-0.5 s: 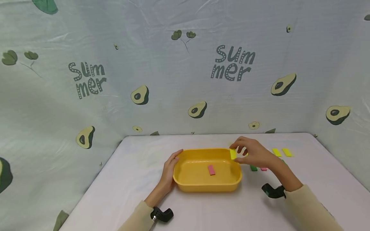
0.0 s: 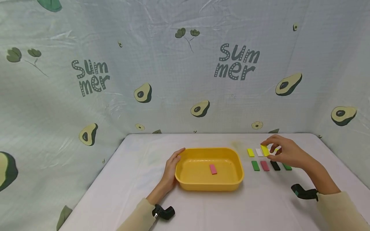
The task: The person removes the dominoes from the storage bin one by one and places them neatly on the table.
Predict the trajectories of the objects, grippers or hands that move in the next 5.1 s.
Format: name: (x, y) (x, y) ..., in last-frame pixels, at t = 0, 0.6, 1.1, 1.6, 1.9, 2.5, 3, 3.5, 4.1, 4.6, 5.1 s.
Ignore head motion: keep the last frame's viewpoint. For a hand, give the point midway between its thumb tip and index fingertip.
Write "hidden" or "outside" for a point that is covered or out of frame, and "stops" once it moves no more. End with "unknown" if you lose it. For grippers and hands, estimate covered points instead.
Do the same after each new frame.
yellow domino: (265, 150) (293, 158) (297, 165) stops
right hand: (261, 152) (289, 158) (294, 164) (294, 165) (294, 163) (280, 157) (253, 151) (224, 154) (208, 166) (209, 171) (208, 171)

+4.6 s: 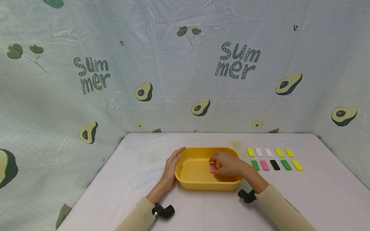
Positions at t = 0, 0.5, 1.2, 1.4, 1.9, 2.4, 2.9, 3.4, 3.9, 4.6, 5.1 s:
pink domino: (213, 168) (212, 169) (212, 165) (213, 163) (217, 157) (227, 155) (246, 154) (259, 164) (260, 176) (262, 180) (263, 181)
right hand: (209, 170) (208, 170) (208, 167) (209, 164) (213, 158) (224, 156) (242, 156) (253, 164) (256, 176) (257, 181) (259, 171)

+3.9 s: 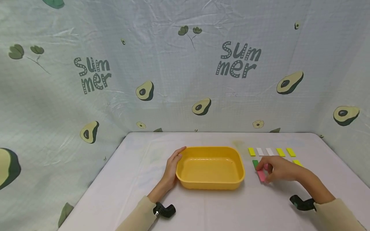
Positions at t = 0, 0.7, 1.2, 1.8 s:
right hand: (257, 176) (258, 181) (260, 171) (258, 165)

